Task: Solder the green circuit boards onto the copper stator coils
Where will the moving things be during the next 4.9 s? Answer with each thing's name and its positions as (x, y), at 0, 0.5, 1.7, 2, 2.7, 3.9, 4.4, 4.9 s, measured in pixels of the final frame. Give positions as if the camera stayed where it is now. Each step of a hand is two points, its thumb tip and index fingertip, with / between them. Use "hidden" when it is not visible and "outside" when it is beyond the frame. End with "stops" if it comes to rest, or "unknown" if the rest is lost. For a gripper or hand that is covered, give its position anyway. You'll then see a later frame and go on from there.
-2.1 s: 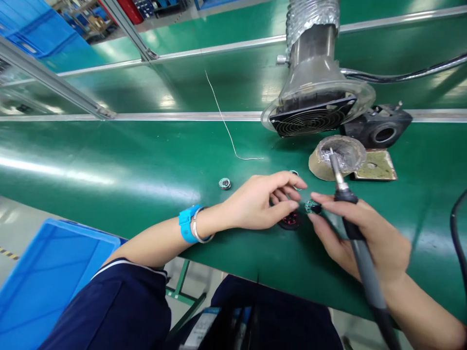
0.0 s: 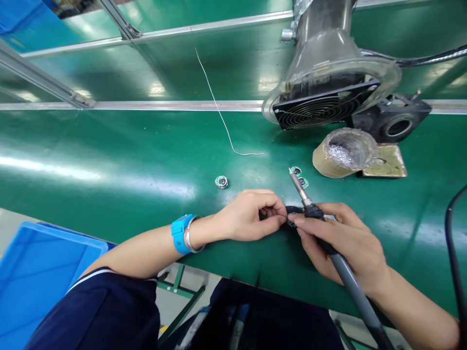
soldering iron: (337, 261) (382, 279) (379, 278) (377, 279) (376, 276) (335, 257) (354, 254) (374, 255)
right hand: (307, 230)/(295, 222) (358, 266)/(342, 240) (357, 265)/(346, 256) (353, 262)/(342, 256) (353, 262)/(343, 256) (305, 223)/(292, 217) (322, 232)/(313, 214) (350, 244)/(338, 238)

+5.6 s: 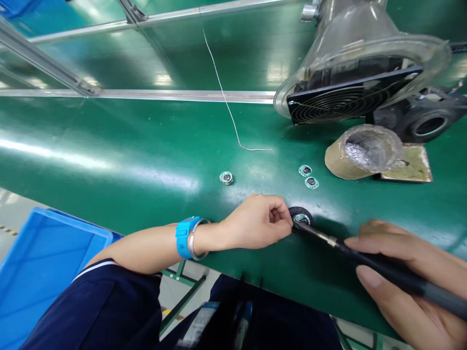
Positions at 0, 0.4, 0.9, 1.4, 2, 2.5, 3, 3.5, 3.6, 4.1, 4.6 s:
soldering iron: (390, 271) (397, 273) (411, 262) (374, 258) (345, 248) (340, 266) (337, 265) (396, 271) (398, 270) (394, 277) (389, 275)
left hand: (286, 226)/(286, 228) (286, 226)/(286, 229) (286, 228)/(286, 228) (309, 239)/(307, 219) (299, 227)/(294, 226) (294, 227)/(288, 227) (288, 224)/(286, 228) (289, 225)/(288, 227) (289, 225)/(288, 228) (286, 225)/(288, 228) (285, 225)/(287, 228)
right hand: (365, 260)/(355, 254) (372, 261)/(361, 255) (388, 259)/(389, 240) (320, 227)/(330, 216) (308, 229)/(312, 211) (312, 237)/(303, 228) (313, 239)/(300, 230) (359, 252)/(351, 224) (374, 258)/(359, 235) (374, 272)/(358, 253) (364, 263)/(349, 250)

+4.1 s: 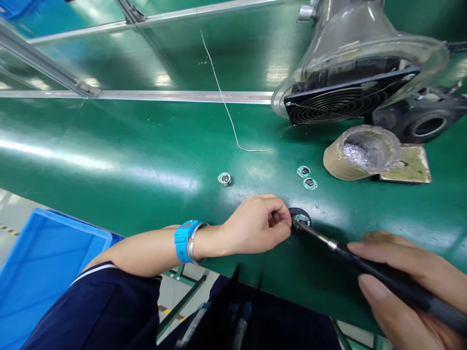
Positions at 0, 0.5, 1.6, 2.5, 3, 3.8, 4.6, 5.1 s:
soldering iron: (390, 280) (386, 278) hidden (336, 263) (360, 261) (350, 258) (339, 254) (418, 272)
round green circuit board: (302, 221) (302, 221) (301, 222) (298, 225) (312, 226) (303, 225) (164, 197) (149, 35)
copper stator coil: (302, 224) (302, 224) (301, 225) (297, 228) (312, 229) (302, 228) (167, 202) (152, 40)
stator coil with green board: (225, 179) (225, 179) (225, 179) (225, 179) (225, 179) (225, 179) (225, 179) (188, 72)
left hand: (284, 226)/(286, 229) (283, 226)/(284, 229) (283, 226)/(286, 230) (286, 228)/(286, 229) (300, 227)/(300, 228) (300, 234)/(292, 230) (222, 193)/(219, 170) (203, 97)/(200, 88)
right hand: (371, 274)/(355, 256) (361, 266)/(346, 253) unknown

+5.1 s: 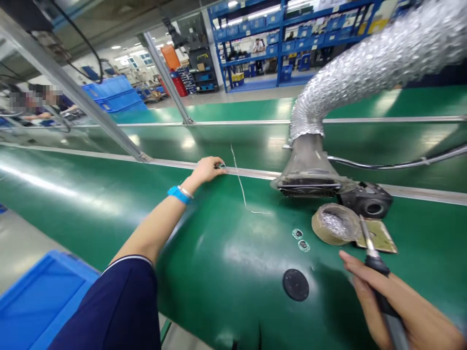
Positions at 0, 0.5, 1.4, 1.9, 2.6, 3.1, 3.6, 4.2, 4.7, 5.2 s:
soldering iron: (391, 330) outside (397, 238) (404, 234) stops
round green circuit board: (217, 166) (188, 151) (188, 151) (188, 151) (188, 151) (188, 151) (188, 151) (188, 151) (188, 151) hidden
copper stator coil: (217, 167) (188, 151) (188, 151) (188, 151) (188, 151) (188, 151) (188, 151) (188, 151) (188, 151) hidden
stator coil with green board: (223, 166) (193, 150) (193, 150) (193, 150) (193, 150) (193, 150) (193, 150) (193, 150) (193, 150) hidden
bunch of copper stator coils: hidden outside outside outside outside outside outside (217, 235) (220, 224) (227, 226)

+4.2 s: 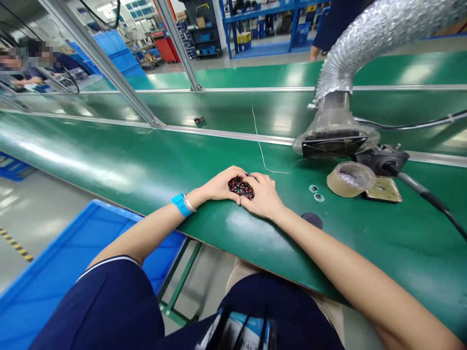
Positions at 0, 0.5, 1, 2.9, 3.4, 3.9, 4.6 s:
bunch of copper stator coils: (241, 188) (243, 180) (249, 182) stops
bunch of copper stator coils: outside outside outside hidden (379, 284) (264, 246) (250, 184)
left hand: (242, 206)/(246, 180) (242, 196)/(247, 159) (295, 223)/(324, 221) unknown
right hand: (238, 199)/(241, 180) (240, 193)/(250, 164) outside unknown

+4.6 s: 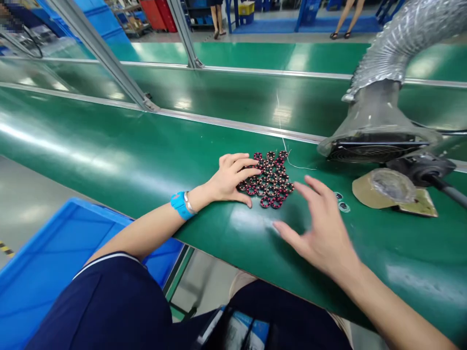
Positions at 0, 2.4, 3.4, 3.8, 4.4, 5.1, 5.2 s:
bunch of copper stator coils: (263, 187) (259, 178) stops
handful of copper stator coils: hidden outside (279, 230) (294, 230) (270, 209) (286, 180) (284, 179)
left hand: (256, 209)/(259, 174) (318, 250)/(331, 249) (258, 217)/(260, 193) (283, 215)/(281, 209) (257, 215)/(259, 200) (291, 213)/(299, 192) (305, 218)/(316, 200)
right hand: (279, 223)/(296, 187) outside/(443, 261) (267, 227)/(273, 222) (283, 201)/(274, 218) (266, 226)/(263, 212) (344, 207)/(341, 196) (347, 207)/(343, 195)

